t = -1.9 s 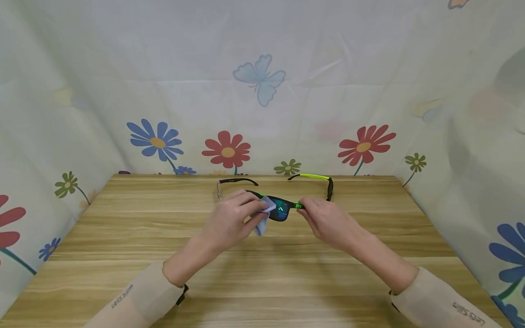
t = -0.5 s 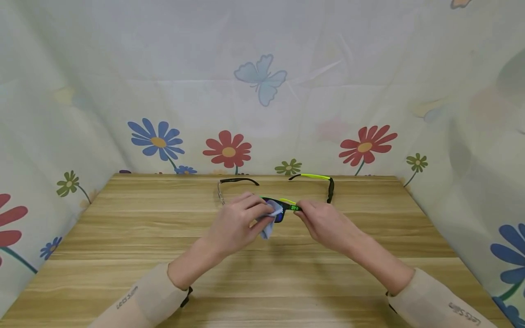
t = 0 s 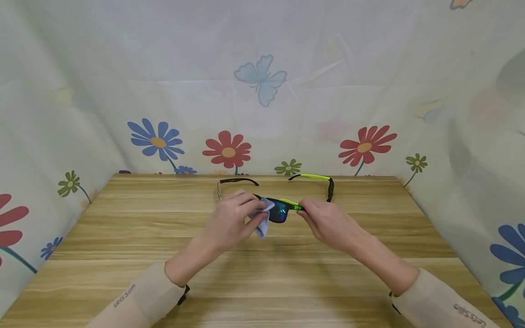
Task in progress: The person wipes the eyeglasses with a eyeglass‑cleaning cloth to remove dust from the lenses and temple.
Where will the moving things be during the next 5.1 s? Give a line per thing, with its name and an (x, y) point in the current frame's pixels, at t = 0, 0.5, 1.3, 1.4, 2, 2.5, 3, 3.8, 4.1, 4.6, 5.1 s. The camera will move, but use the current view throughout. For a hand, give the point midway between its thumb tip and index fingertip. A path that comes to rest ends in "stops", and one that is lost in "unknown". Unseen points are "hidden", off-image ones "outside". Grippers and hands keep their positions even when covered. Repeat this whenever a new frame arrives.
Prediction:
light blue cleaning cloth: (263, 216) (263, 216) (275, 221) (275, 221) (268, 217) (261, 216) (254, 211) (244, 210) (244, 210) (250, 212) (254, 213)
left hand: (271, 212) (272, 212) (283, 221) (282, 221) (275, 217) (269, 214) (262, 207) (253, 206) (253, 205) (259, 208) (263, 209)

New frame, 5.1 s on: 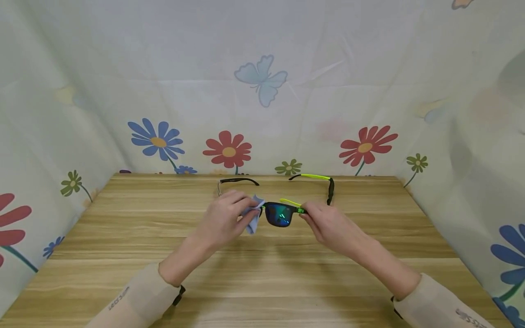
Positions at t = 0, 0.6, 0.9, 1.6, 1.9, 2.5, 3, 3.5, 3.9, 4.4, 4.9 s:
black sunglasses with green temples: (265, 209) (269, 207) (270, 206) (267, 208) (265, 212) (266, 219) (267, 226) stops
light blue cleaning cloth: (253, 213) (246, 212) (244, 211) (249, 211) (255, 213) (258, 221) (257, 235) (259, 239) stops
left hand: (263, 209) (256, 207) (254, 206) (260, 207) (264, 209) (268, 216) (268, 225) (270, 228) stops
right hand: (303, 216) (306, 213) (308, 211) (306, 214) (305, 217) (304, 221) (303, 223) (301, 223) (301, 217) (298, 226) (297, 223)

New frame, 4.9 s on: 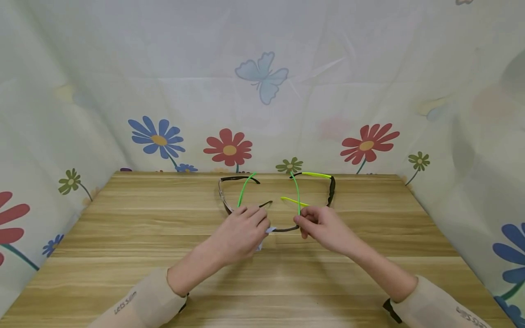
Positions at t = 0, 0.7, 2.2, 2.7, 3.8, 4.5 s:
black sunglasses with green temples: (269, 222) (267, 224) (263, 228) (260, 229) stops
light blue cleaning cloth: (263, 237) (267, 240) (269, 231) (272, 230) stops
left hand: (270, 228) (275, 227) (275, 229) (282, 228) (279, 228) (284, 230)
right hand: (299, 222) (297, 223) (294, 231) (292, 230) (291, 231) (287, 231)

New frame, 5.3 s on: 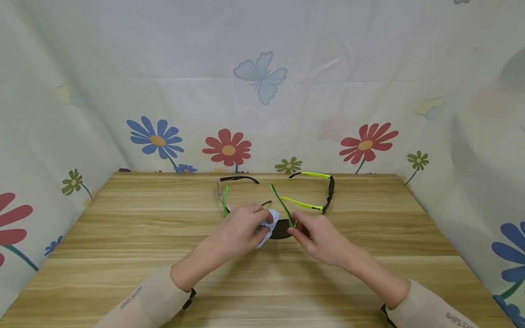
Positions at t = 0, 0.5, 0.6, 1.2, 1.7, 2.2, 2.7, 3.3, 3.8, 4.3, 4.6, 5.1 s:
black sunglasses with green temples: (264, 227) (267, 225) (267, 225) (268, 225) (264, 225) (265, 224) (267, 224) (266, 224) (270, 223) (278, 224) (281, 223) (284, 227)
light blue cleaning cloth: (267, 228) (257, 230) (256, 232) (251, 230) (255, 239) (255, 237) (253, 223) (258, 237) (254, 233) (258, 227) (260, 221) hidden
left hand: (274, 224) (263, 224) (261, 225) (252, 229) (262, 228) (262, 225) (253, 227) (262, 227) (257, 225) (261, 226) (260, 226) (261, 232)
right hand: (292, 228) (296, 226) (296, 226) (296, 226) (292, 226) (291, 226) (292, 224) (292, 224) (297, 220) (303, 215) (307, 213) (311, 212)

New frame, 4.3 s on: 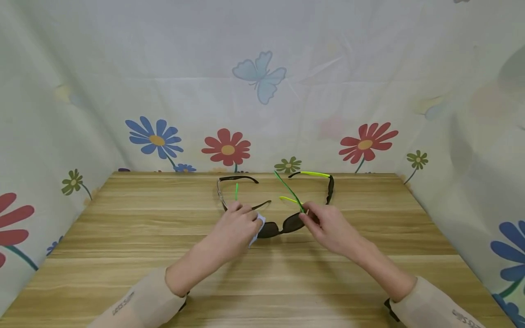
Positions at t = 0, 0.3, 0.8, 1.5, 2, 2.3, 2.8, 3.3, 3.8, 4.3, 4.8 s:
black sunglasses with green temples: (277, 223) (280, 223) (283, 227) (288, 226) (295, 228) (292, 224) (287, 218) (289, 224) (290, 233) stops
light blue cleaning cloth: (258, 227) (260, 221) hidden hidden (275, 248) (271, 246) (269, 244) (272, 253) (273, 260) stops
left hand: (261, 226) (260, 226) (261, 232) (268, 234) (273, 238) (271, 236) (268, 236) (270, 245) (273, 251) (276, 252) (278, 251)
right hand: (302, 215) (306, 212) (310, 211) (311, 204) (311, 203) (309, 199) (297, 222) (299, 229) stops

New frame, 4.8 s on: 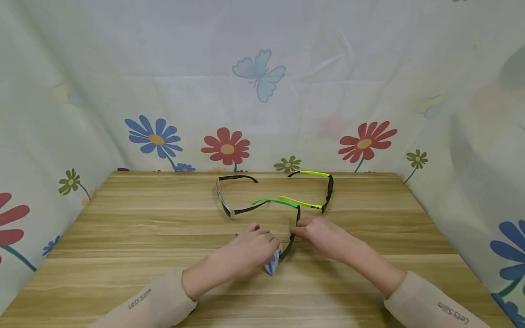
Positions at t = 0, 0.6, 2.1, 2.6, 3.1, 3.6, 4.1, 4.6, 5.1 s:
black sunglasses with green temples: (289, 231) (289, 229) (298, 230) (292, 228) (288, 228) (288, 230) (294, 228) (300, 229) (293, 237)
light blue cleaning cloth: (272, 261) (271, 257) (239, 238) (259, 251) (270, 258) (271, 262) (255, 253) (236, 240) (253, 220)
left hand: (278, 250) (275, 246) (246, 232) (265, 244) (276, 252) (275, 254) (260, 248) (242, 233) (258, 216)
right hand: (299, 232) (300, 229) (311, 229) (301, 229) (298, 230) (298, 233) (304, 231) (310, 231) (304, 237)

